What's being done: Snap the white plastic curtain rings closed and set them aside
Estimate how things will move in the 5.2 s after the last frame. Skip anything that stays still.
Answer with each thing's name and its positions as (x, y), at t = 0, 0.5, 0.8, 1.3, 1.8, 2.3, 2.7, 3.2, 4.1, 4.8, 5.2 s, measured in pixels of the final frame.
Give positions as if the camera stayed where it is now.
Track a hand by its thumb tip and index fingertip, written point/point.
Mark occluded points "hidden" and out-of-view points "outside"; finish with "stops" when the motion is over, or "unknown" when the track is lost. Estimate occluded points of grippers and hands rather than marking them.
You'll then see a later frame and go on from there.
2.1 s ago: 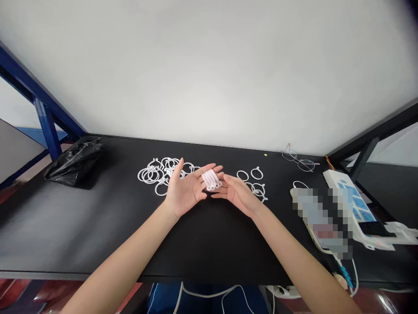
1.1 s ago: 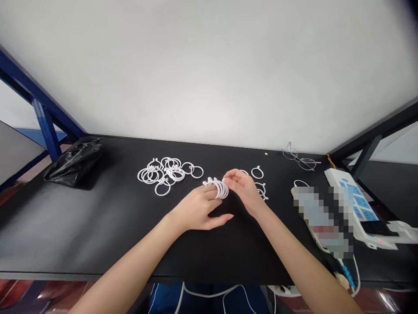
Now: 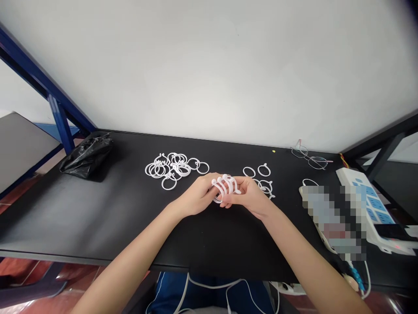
bunch of white curtain rings: (225, 187) (220, 193) (217, 191) (213, 191) (212, 194) (211, 197) (212, 194) (212, 192) (218, 199) (227, 179) (202, 160)
left hand: (223, 184)/(228, 194) (227, 195)/(236, 181) (221, 191)/(230, 180) (223, 191)/(229, 180) (219, 194)/(227, 180) (226, 197)/(233, 189) (216, 195)/(227, 184) (215, 191)/(226, 187) (222, 201)/(219, 205) (226, 182)/(230, 188) (232, 208)/(233, 216)
right hand: (223, 201)/(217, 188) (227, 180)/(216, 197) (224, 180)/(215, 194) (216, 204)/(212, 199) (212, 192)/(207, 201) (215, 188)/(207, 208) (203, 211)/(206, 203) (206, 202)/(205, 206) (210, 205)/(206, 217) (226, 178)/(221, 195) (192, 168)/(197, 172)

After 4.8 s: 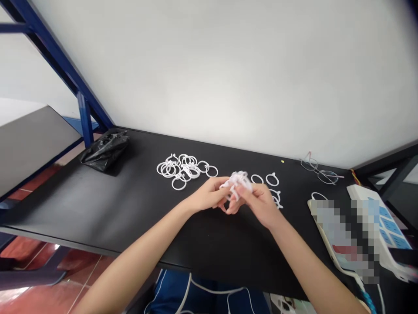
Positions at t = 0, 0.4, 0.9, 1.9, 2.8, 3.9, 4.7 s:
bunch of white curtain rings: (238, 185) (212, 164) (210, 179) stops
bunch of white curtain rings: (270, 189) (270, 189) (270, 189) (269, 192) (238, 181) (242, 186) (241, 195)
left hand: (238, 188)/(239, 194) (242, 214)/(241, 222) (237, 201)/(237, 208) (243, 183)/(242, 169) (232, 173)/(237, 166) (215, 159)/(247, 179) (251, 225)/(245, 222)
right hand: (238, 184)/(232, 200) (203, 171)/(207, 175) (257, 175)/(254, 170) (267, 189)/(270, 188) (237, 187)/(241, 179) (252, 185)/(251, 172) (243, 180)/(248, 197)

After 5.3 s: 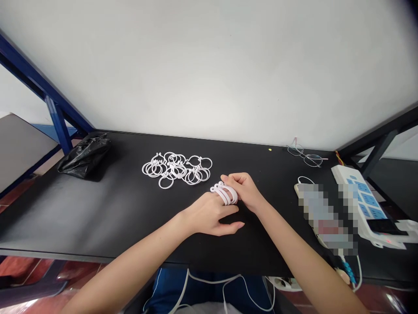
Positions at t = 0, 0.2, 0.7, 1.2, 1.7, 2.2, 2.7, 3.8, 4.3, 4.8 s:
bunch of white curtain rings: (225, 193) (220, 187) (216, 185) (220, 178) (227, 173) (220, 179) (220, 179) (220, 183) (217, 189) (213, 183)
left hand: (242, 224)/(232, 216) (235, 202)/(225, 209) (232, 201)/(227, 201) (229, 196)/(228, 195) (214, 178)/(212, 174) (214, 178)/(222, 168) (216, 178)/(226, 173) (222, 181)/(225, 183) (215, 190)/(227, 182) (213, 179)/(221, 172)
right hand: (221, 175)/(237, 191) (226, 171)/(232, 190) (217, 193)/(216, 186) (219, 183)/(211, 178) (229, 167)/(221, 173) (220, 180)/(218, 190) (219, 177)/(218, 188) (220, 176)/(205, 180) (220, 185)/(203, 187) (225, 170)/(211, 182)

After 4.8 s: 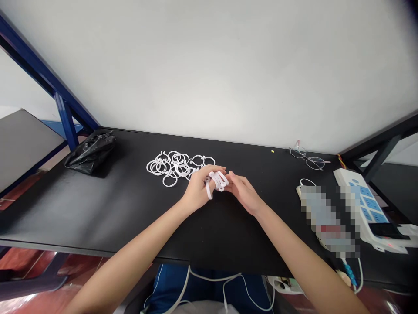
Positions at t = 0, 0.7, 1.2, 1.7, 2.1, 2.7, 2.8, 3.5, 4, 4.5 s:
bunch of white curtain rings: (217, 182) (216, 180) (215, 184) (218, 188) (216, 187) (217, 190) (220, 191) (213, 184) stops
left hand: (218, 179)/(226, 172) (224, 177)/(224, 168) (221, 176)/(227, 160) (226, 182)/(234, 172) (225, 181)/(228, 166) (227, 186)/(233, 168) (228, 188)/(234, 168) (225, 181)/(229, 174) (223, 178)/(229, 173) (226, 182)/(228, 175)
right hand: (230, 170)/(215, 181) (221, 184)/(219, 183) (226, 177)/(223, 177) (226, 176)/(226, 187) (225, 182)/(225, 182) (224, 181)/(233, 188) (225, 176)/(228, 181) (220, 185)/(221, 187) (227, 179)/(224, 179) (225, 178)/(228, 186)

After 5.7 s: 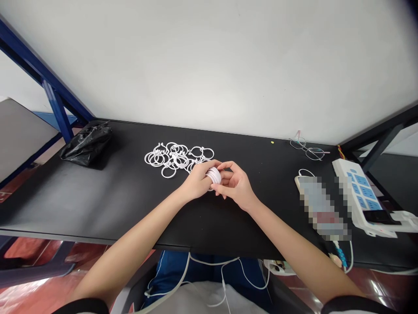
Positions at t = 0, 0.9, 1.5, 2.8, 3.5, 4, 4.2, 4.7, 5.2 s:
bunch of white curtain rings: (214, 176) (218, 174) (217, 179) (226, 178) (220, 181) (211, 166) (213, 170) (217, 175) (218, 179)
left hand: (213, 180)/(225, 173) (219, 175)/(220, 178) (217, 178)/(224, 174) (227, 171)/(226, 166) (220, 166)/(239, 173) (196, 143)/(222, 151) (199, 144)/(228, 156) (203, 146)/(231, 165) (203, 147)/(234, 169)
right hand: (211, 188)/(219, 172) (212, 191)/(214, 185) (211, 193)/(210, 189) (227, 167)/(231, 174) (220, 178)/(221, 178) (222, 173)/(223, 170) (218, 180)/(218, 173) (218, 179)/(216, 173) (218, 186)/(214, 184)

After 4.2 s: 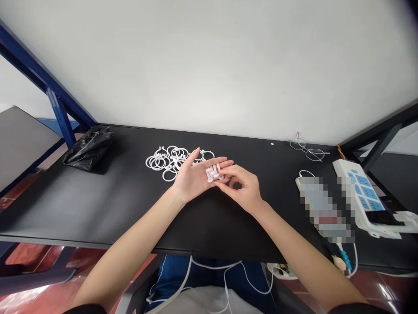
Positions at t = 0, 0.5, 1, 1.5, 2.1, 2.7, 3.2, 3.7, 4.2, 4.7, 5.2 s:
bunch of white curtain rings: (214, 173) (218, 178) (218, 182) (217, 171) (219, 176) (225, 173) (231, 170) (223, 185) (216, 190) (215, 193) (211, 200)
left hand: (200, 148)/(228, 159) (203, 150)/(231, 167) (203, 150)/(234, 172) (195, 146)/(226, 154) (199, 150)/(231, 159) (199, 148)/(232, 159) (211, 165)/(219, 159) (216, 184)/(227, 177) (216, 188)/(226, 177) (214, 192)/(222, 195) (218, 199)/(211, 209)
right hand: (219, 182)/(218, 176) (219, 182)/(217, 176) (219, 189)/(215, 187) (227, 175)/(234, 167) (215, 191)/(217, 183) (221, 180)/(222, 177) (225, 179)/(225, 172) (221, 201)/(219, 196) (214, 188)/(207, 202) (210, 207)/(205, 214) (206, 215)/(199, 226)

